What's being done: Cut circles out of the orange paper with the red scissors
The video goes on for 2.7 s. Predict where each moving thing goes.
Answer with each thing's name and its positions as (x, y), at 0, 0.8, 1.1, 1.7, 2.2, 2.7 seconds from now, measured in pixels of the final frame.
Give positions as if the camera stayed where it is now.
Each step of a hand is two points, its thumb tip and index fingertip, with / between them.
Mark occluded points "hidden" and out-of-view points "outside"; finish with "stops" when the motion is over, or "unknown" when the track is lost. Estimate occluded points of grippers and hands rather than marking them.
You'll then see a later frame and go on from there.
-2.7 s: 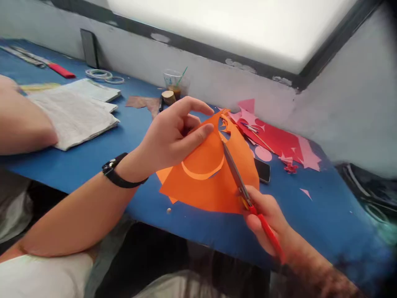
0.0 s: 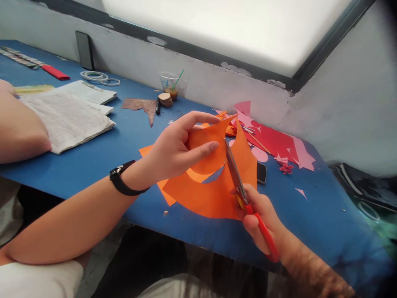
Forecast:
right hand: (236, 222)/(227, 197) (238, 219)/(227, 198) (236, 216)/(226, 196) stops

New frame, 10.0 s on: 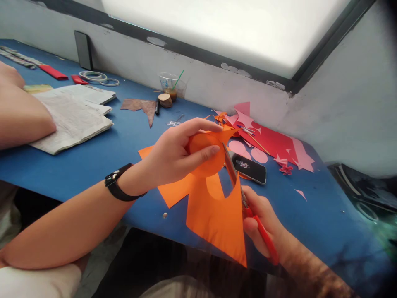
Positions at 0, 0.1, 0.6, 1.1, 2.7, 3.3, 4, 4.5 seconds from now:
left hand: (218, 146)/(221, 131) (220, 148)/(221, 133) (218, 150)/(220, 134) (219, 149)/(222, 135) (218, 153)/(224, 140) (221, 153)/(224, 141) stops

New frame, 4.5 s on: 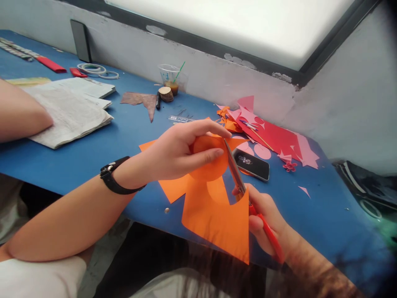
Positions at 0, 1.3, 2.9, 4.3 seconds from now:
orange paper with circular cut: (208, 192) (208, 193) (205, 187) (202, 186)
left hand: (223, 149)/(230, 139) (230, 153)/(231, 131) (227, 144)/(223, 130) (228, 148)/(226, 130)
right hand: (238, 224)/(230, 203) (240, 221)/(231, 202) (243, 217)/(227, 198) (245, 222)/(229, 198)

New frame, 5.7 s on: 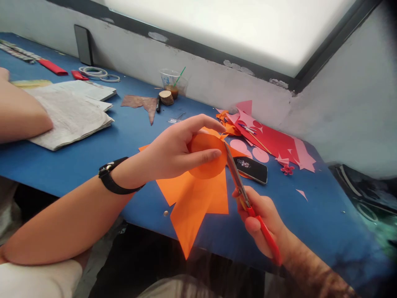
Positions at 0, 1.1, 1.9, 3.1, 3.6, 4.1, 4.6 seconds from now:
orange paper with circular cut: (196, 185) (197, 187) (197, 188) (197, 182) (193, 171) stops
left hand: (228, 154)/(225, 134) (226, 152)/(224, 132) (225, 151)/(225, 132) (223, 151)/(224, 134) (218, 151)/(219, 138) stops

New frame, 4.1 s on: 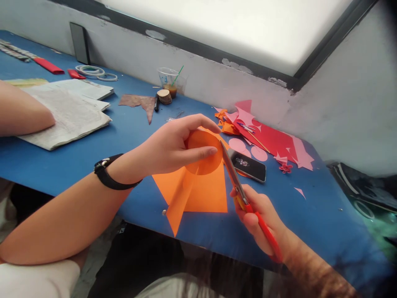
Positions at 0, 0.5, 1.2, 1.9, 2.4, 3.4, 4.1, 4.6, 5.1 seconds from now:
right hand: (239, 218)/(227, 202) (240, 218)/(227, 202) (244, 220)/(228, 200) (241, 217)/(227, 200) (244, 225)/(229, 201) (242, 221)/(227, 202) (245, 224)/(227, 201) (243, 223)/(227, 203) (242, 220)/(226, 201)

